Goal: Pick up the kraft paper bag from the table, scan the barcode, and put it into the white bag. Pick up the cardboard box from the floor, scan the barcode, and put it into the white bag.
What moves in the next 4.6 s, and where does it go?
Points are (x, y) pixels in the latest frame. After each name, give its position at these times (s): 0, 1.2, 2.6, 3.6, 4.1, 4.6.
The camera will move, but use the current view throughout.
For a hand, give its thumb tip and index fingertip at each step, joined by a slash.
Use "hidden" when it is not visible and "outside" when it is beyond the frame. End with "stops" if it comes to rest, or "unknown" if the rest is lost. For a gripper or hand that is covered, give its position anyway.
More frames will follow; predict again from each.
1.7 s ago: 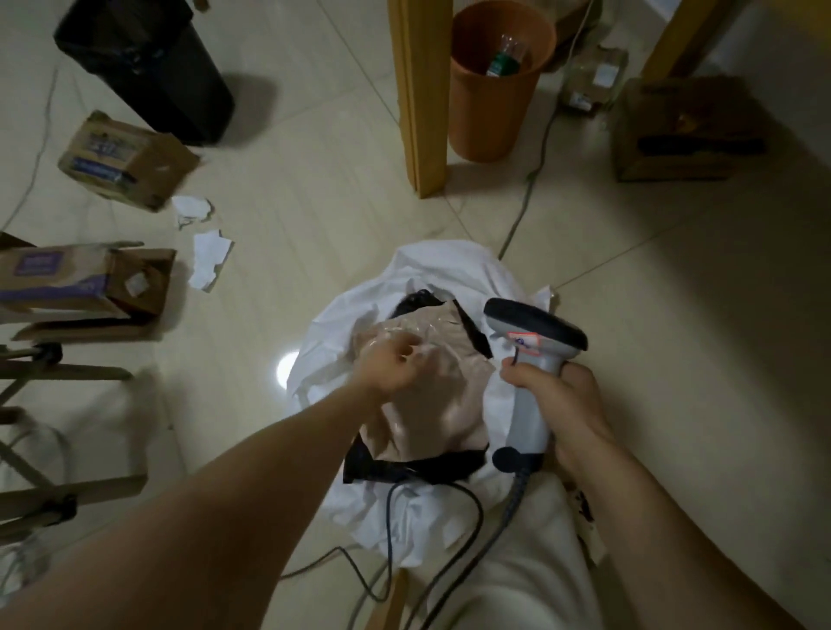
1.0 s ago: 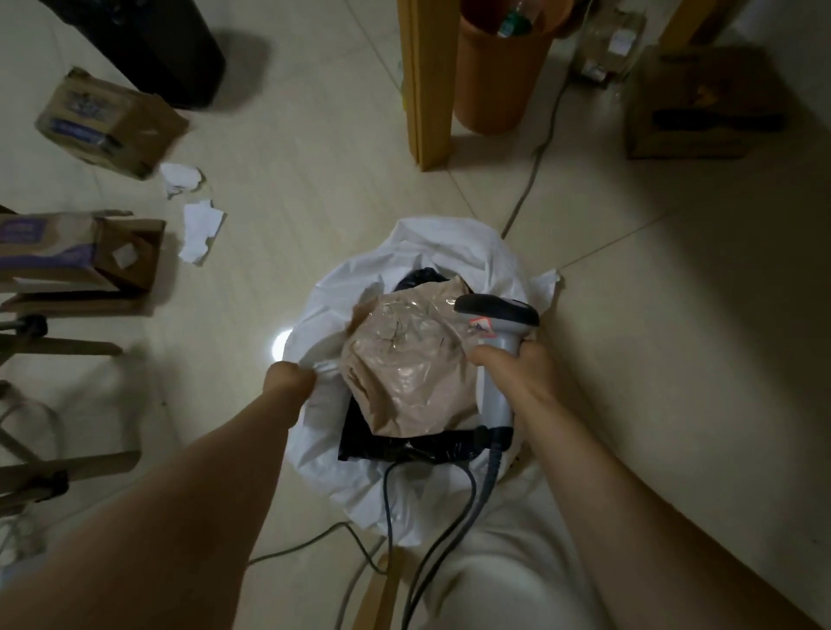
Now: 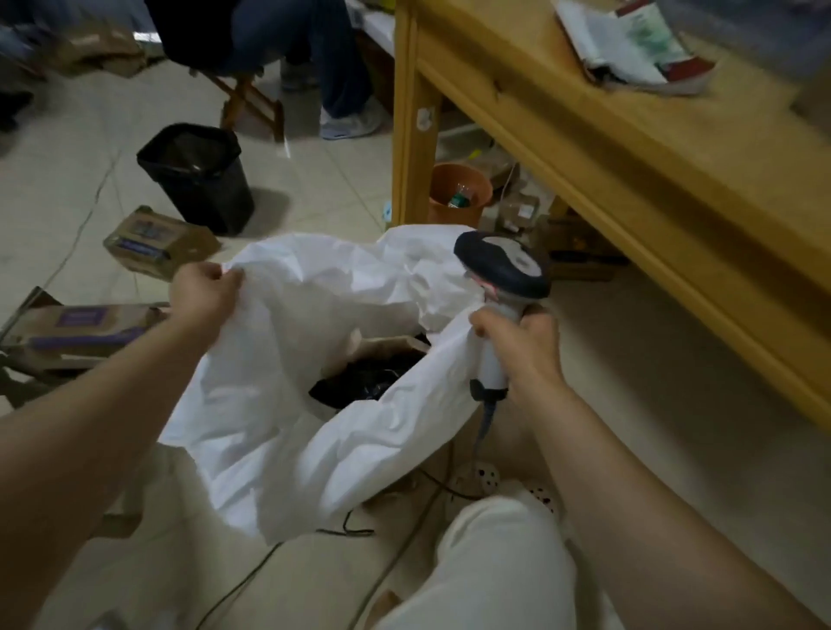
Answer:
handheld barcode scanner: (499, 309) (487, 385) (487, 426) (533, 383) (576, 448) (580, 485)
large white woven bag: (325, 377) (298, 392) (301, 414) stops
kraft paper bag: (377, 347) (345, 372) hidden hidden hidden hidden
small cardboard box with 15H label: hidden (392, 473) (409, 456) (466, 408) (511, 497) (476, 512)
left hand: (240, 274)/(241, 292) (380, 436)/(414, 375) (428, 471)/(417, 455) (481, 433)/(449, 386) (508, 511)/(450, 351) (431, 405)/(412, 391)
right hand: (471, 319)/(490, 303) (464, 387)/(467, 388) (468, 428)/(473, 436) (515, 391)/(517, 390) (525, 441)/(541, 423) (522, 477)/(535, 447)

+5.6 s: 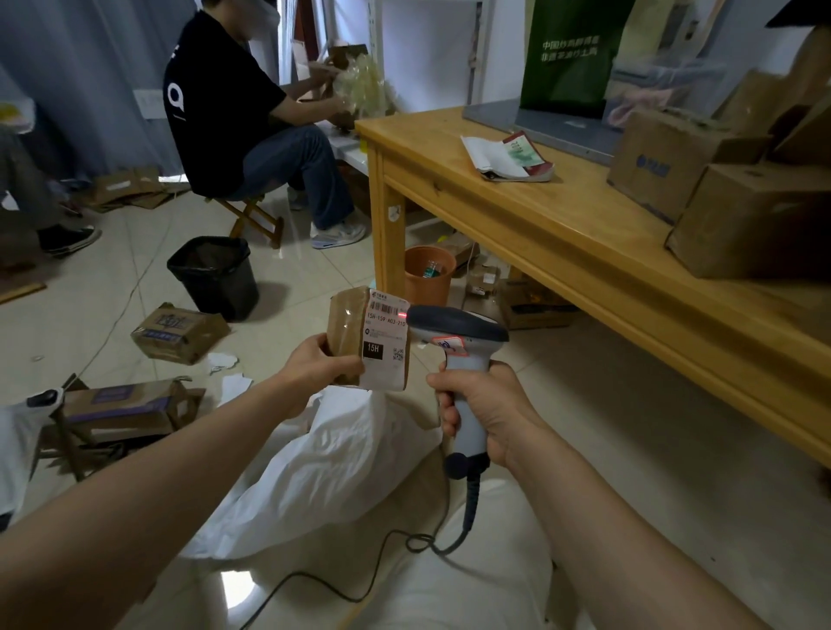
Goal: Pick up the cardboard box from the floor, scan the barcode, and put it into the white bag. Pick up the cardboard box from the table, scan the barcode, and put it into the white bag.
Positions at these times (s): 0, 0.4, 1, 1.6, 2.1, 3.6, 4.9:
handheld barcode scanner: (462, 379) (446, 375) (416, 396) (474, 406) (546, 419) hidden (552, 330)
small cardboard box with 15H label: (370, 339) (359, 343) (275, 417) (376, 440) (382, 467) stops
left hand: (363, 368)/(353, 346) (354, 370)/(343, 352) (306, 432)/(280, 426) (364, 449)/(353, 452) (425, 358)/(408, 345) unknown
right hand: (423, 378)/(436, 379) (407, 376)/(418, 379) (390, 398)/(397, 400) (449, 403)/(457, 404) (506, 409)/(524, 413) outside (488, 316)/(511, 318)

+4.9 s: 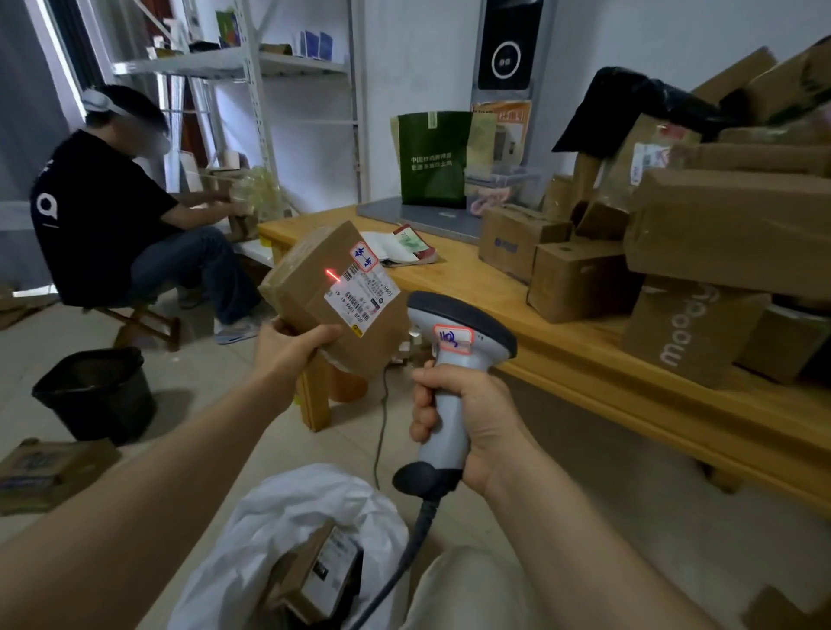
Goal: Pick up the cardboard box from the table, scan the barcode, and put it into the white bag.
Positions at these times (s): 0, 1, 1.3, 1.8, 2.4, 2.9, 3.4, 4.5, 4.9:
handheld barcode scanner: (451, 383) (423, 451) (398, 477) (407, 465) (609, 350) outside outside (574, 381) (509, 400)
taped cardboard box with red-edged sticker: (338, 299) (298, 478) (252, 611) (273, 615) hidden hidden hidden (278, 592) (278, 592)
wide cardboard box with large shipping label: (734, 231) (734, 231) (734, 231) (734, 231) (734, 231) (720, 231) (714, 181) (469, 321) (404, 333)
left hand: (341, 329)/(309, 314) (301, 473)/(280, 478) (277, 566)/(227, 570) (295, 527)/(249, 531) (540, 294)/(508, 238) (693, 155)/(633, 221) (663, 171)/(610, 200) (434, 335)/(438, 339) (370, 349)/(361, 335)
right hand: (403, 382)/(419, 380) (384, 446)/(393, 447) (366, 474)/(373, 472) (381, 461)/(386, 459) (570, 347)/(590, 348) outside outside (524, 380)/(536, 361) (472, 389)/(473, 397)

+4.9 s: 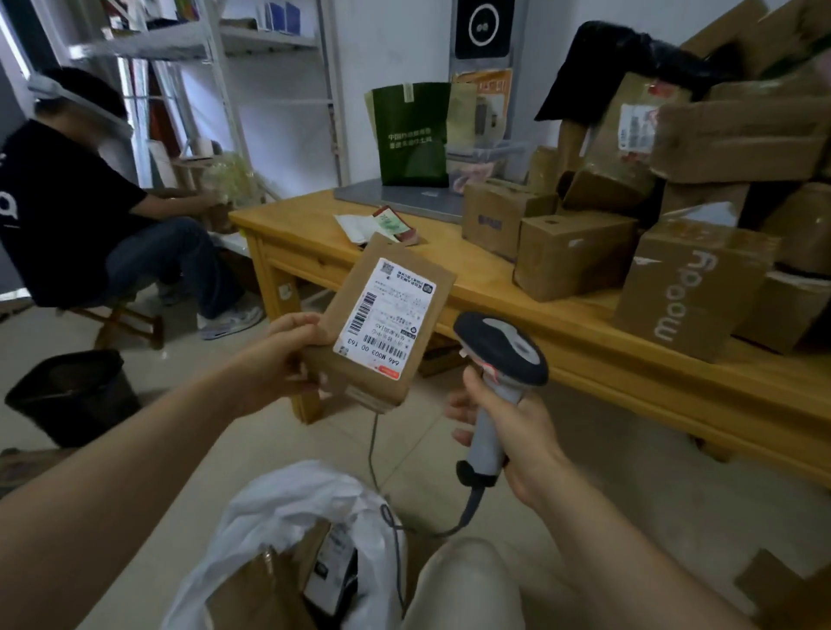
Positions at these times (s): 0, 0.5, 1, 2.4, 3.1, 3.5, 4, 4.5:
handheld barcode scanner: (495, 387) (419, 429) (432, 426) (375, 480) (368, 496) (333, 441) (323, 498) (330, 498)
large white woven bag: (292, 552) (292, 552) (292, 552) (292, 552) (287, 461) (284, 423) (265, 497) (266, 514)
wide cardboard box with large shipping label: (380, 321) (318, 364) (318, 377) (268, 522) (281, 525) (301, 512) (291, 520) (291, 520)
left hand: (342, 340)/(334, 325) (295, 332)/(287, 319) (303, 340)/(297, 328) (264, 481)/(239, 516) (272, 496)/(253, 522) (301, 478)/(282, 502) (224, 623)/outside outside
right hand: (455, 378)/(456, 386) (404, 462)/(413, 453) (395, 446)/(412, 450) (351, 490)/(368, 490) (350, 503)/(367, 503) (317, 456)/(320, 449) (304, 515)/(319, 496) (313, 516)/(322, 501)

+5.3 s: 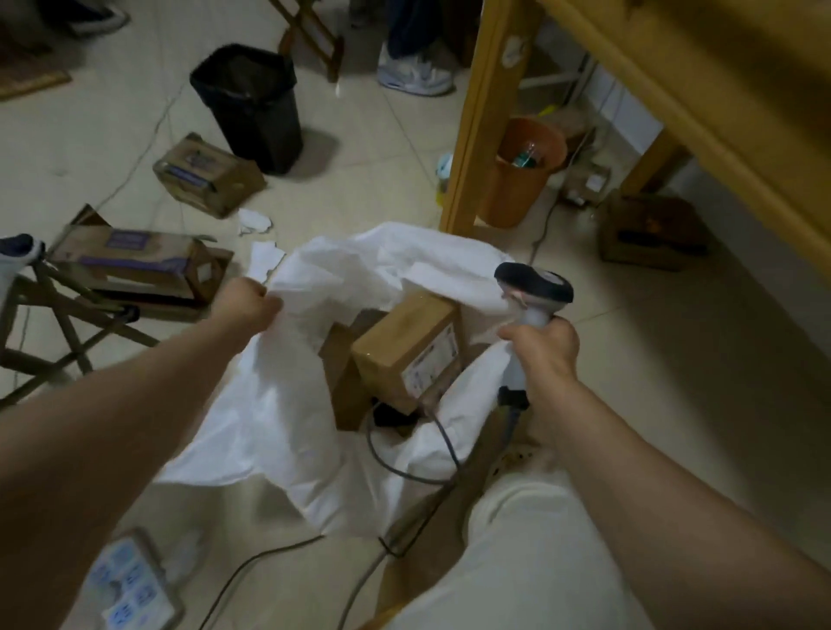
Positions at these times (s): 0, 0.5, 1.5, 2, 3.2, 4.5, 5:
handheld barcode scanner: (530, 318) (482, 341) (478, 334) (532, 376) hidden hidden hidden
large white woven bag: (357, 377) (346, 378) (336, 371) (370, 379) hidden outside outside
taped cardboard box with red-edged sticker: (343, 377) (324, 399) hidden hidden hidden hidden hidden
wide cardboard box with large shipping label: (408, 351) (376, 372) (344, 403) (361, 439) stops
left hand: (279, 304)/(274, 318) (258, 322)/(254, 335) (339, 374)/(344, 350) (408, 342)/(423, 321) unknown
right hand: (499, 327)/(523, 320) (452, 349)/(469, 341) (446, 345)/(469, 334) (493, 383)/(505, 375) unknown

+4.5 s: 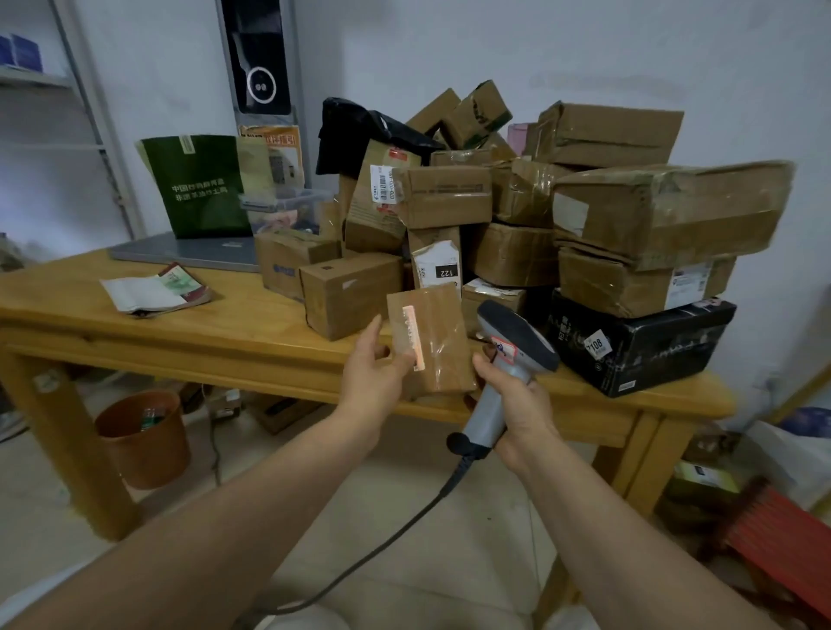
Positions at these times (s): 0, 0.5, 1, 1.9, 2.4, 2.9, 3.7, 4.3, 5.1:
handheld barcode scanner: (503, 370) (453, 391) (349, 437) (299, 453) (214, 539) (219, 511) (422, 360) (428, 365) (432, 384)
cardboard box printed 'moody': (430, 340) (368, 368) (162, 362) (112, 392) (23, 595) outside hidden hidden hidden
small oblong cardboard box: (351, 294) (351, 294) (351, 294) (351, 294) (351, 294) (351, 294) (353, 293) (341, 285) (356, 313)
left hand: (409, 347)/(383, 313) (402, 397)/(360, 369) (233, 386)/(198, 352) (175, 406)/(145, 376) unknown
right hand: (470, 360)/(483, 361) (416, 383)/(430, 377) (314, 450)/(323, 447) (263, 477)/(270, 474) (168, 563)/(175, 556) (165, 536)/(178, 525) (382, 358)/(386, 349) (391, 367)/(396, 361) (394, 383)/(399, 376)

